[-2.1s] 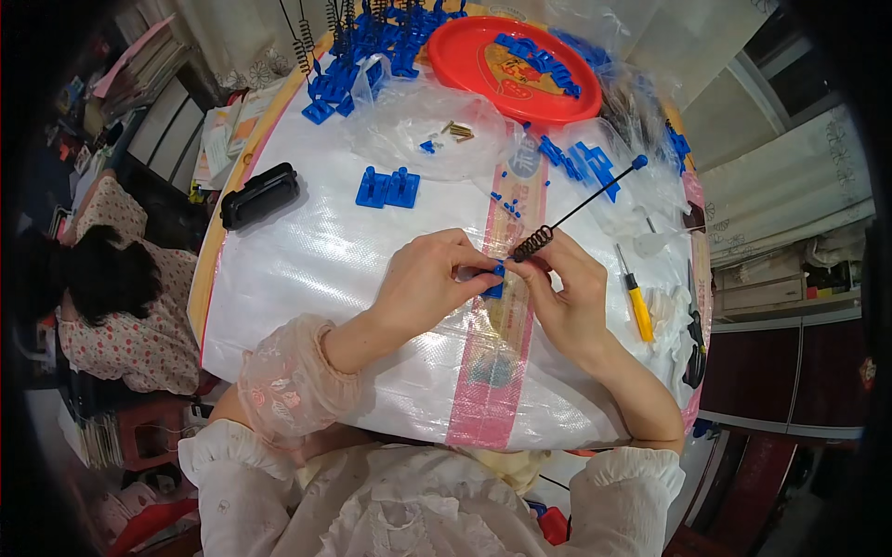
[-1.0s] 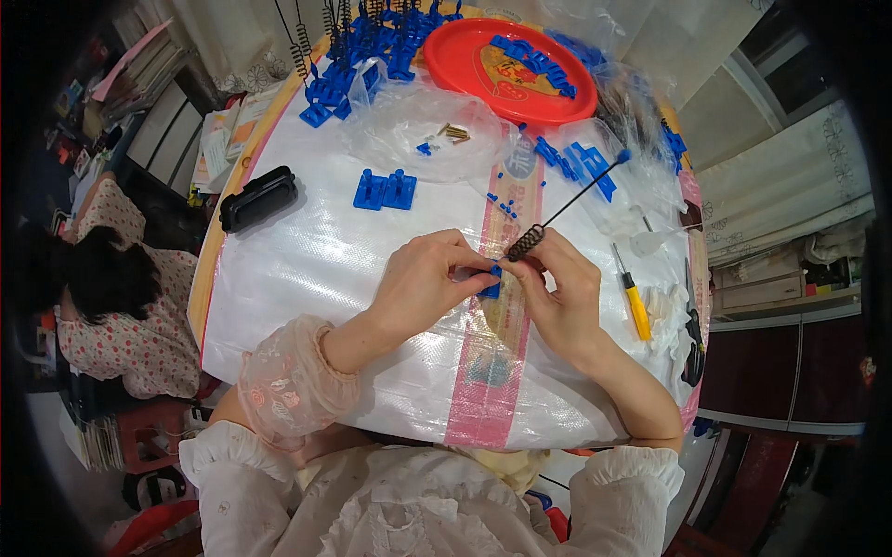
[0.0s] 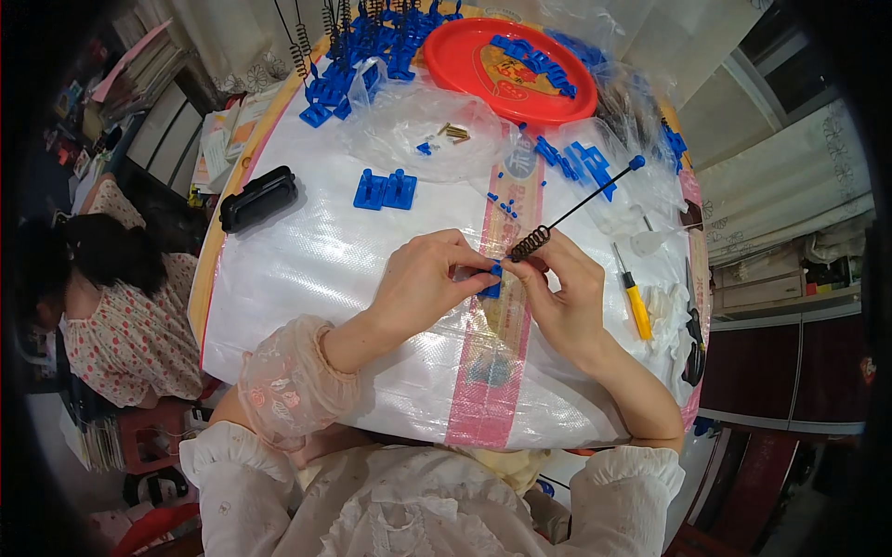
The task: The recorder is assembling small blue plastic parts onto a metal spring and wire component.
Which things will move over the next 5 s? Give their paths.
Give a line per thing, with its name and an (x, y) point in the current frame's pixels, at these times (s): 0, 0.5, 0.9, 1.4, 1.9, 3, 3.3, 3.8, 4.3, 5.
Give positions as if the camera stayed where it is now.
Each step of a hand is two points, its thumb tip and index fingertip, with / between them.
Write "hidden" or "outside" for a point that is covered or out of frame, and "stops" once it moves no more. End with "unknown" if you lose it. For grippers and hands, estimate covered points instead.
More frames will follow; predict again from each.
black spring and wire rod with blue tip: (546, 230) (545, 230) (543, 231) (554, 228) (547, 229) (562, 226) (547, 226) (537, 231) (534, 229) (590, 197)
right hand: (507, 264)/(521, 257) (508, 266)/(516, 253) (507, 265)/(513, 252) (513, 261)/(520, 251) (508, 265)/(516, 255) (516, 261)/(524, 250) (509, 262)/(518, 252) (507, 265)/(511, 254) (505, 262)/(511, 254) (534, 238)/(539, 235)

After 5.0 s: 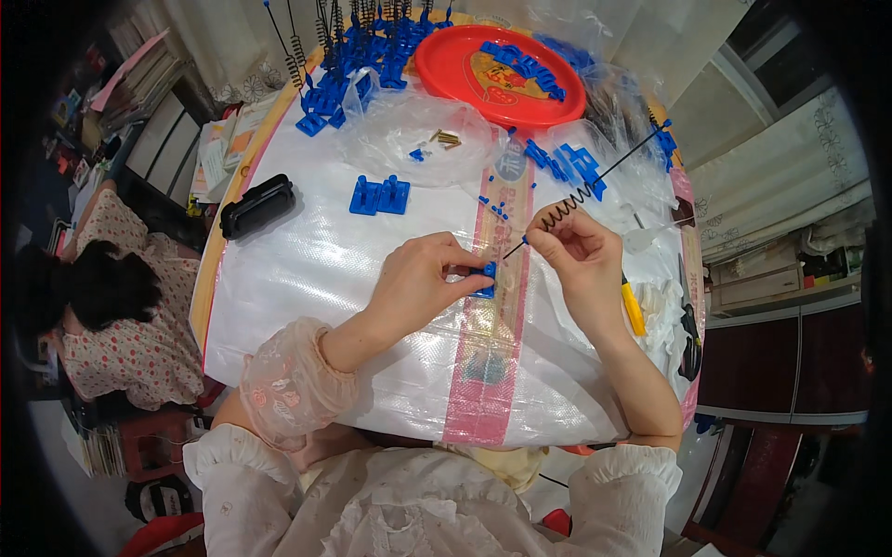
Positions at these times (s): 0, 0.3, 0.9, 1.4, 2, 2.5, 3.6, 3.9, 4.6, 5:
black spring and wire rod with blue tip: (578, 195) (576, 198) (549, 214) (565, 239) (597, 223) (564, 240) (550, 239) (540, 249) stops
left hand: (484, 285)/(482, 263) (482, 265)/(488, 236) (480, 283)/(482, 268) (479, 275)/(478, 264) (470, 241)/(477, 223) (475, 297)/(476, 257) (475, 303)/(474, 265) stops
right hand: (525, 237)/(529, 234) (519, 242)/(520, 238) (492, 266)/(491, 254) (499, 266)/(494, 255) (532, 244)/(528, 234) (510, 260)/(506, 252) (508, 269)/(505, 258) stops

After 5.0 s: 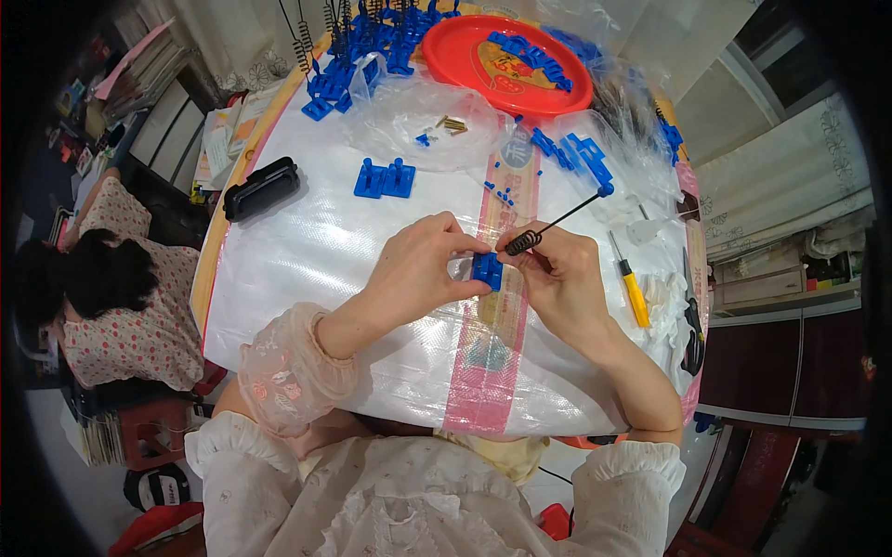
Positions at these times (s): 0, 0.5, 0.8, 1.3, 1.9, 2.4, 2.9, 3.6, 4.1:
black spring and wire rod with blue tip: (539, 234) (537, 233) (537, 233) (536, 231) (538, 224) (535, 220) stops

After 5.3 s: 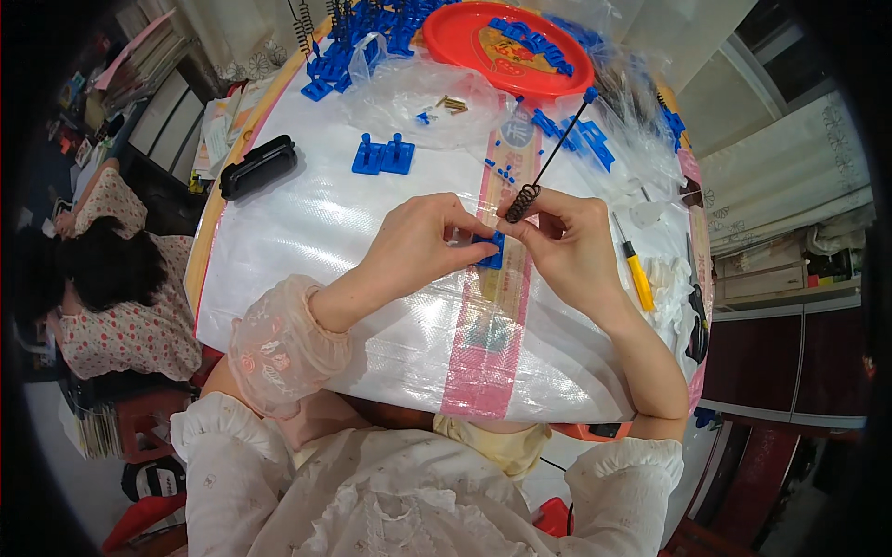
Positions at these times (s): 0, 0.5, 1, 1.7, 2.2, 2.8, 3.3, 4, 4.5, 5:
left hand: (482, 256)/(484, 233) (486, 254)/(482, 234) (485, 253)/(483, 233) (483, 251)/(481, 233) (483, 253)/(482, 234) (484, 254)/(485, 233) (483, 256)/(486, 235) (487, 255)/(487, 234) (101, 190)/(130, 109) unknown
right hand: (512, 227)/(506, 210) (513, 225)/(507, 210) (509, 225)/(513, 216) (514, 227)/(516, 216) (510, 227)/(517, 218) (512, 225)/(525, 220) (513, 229)/(509, 216) stops

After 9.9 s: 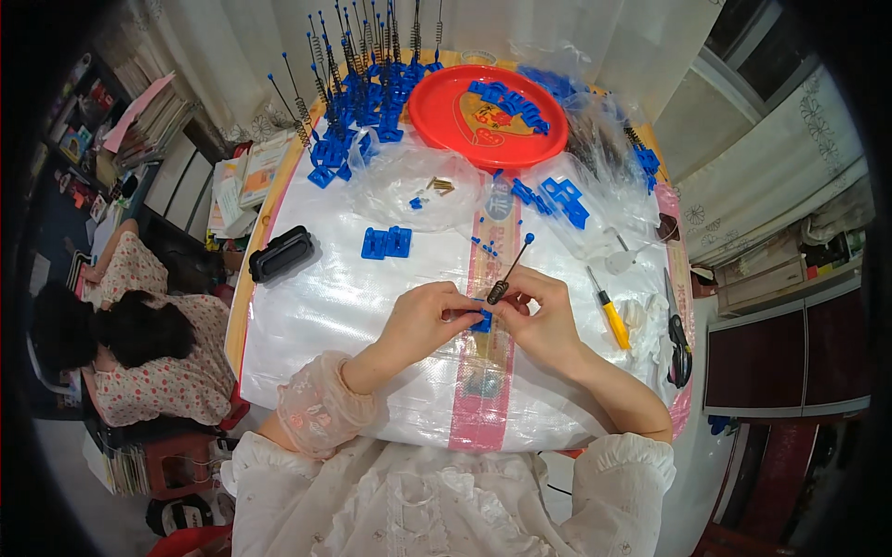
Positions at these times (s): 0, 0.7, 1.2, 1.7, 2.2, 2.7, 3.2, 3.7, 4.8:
left hand: (475, 321)/(477, 308) (474, 320)/(475, 308) (477, 320)/(479, 308) (474, 319)/(478, 306) (475, 320)/(478, 305) (475, 301)/(494, 273) (486, 301)/(495, 273) (491, 298)/(497, 276) (487, 298)/(495, 282)
right hand: (493, 306)/(497, 301) (491, 303)/(493, 297) (494, 303)/(497, 299) (495, 302)/(497, 298) (494, 301)/(497, 297) (490, 300)/(490, 293) (493, 300)/(494, 288) (494, 296)/(499, 286) (480, 335)/(491, 294)

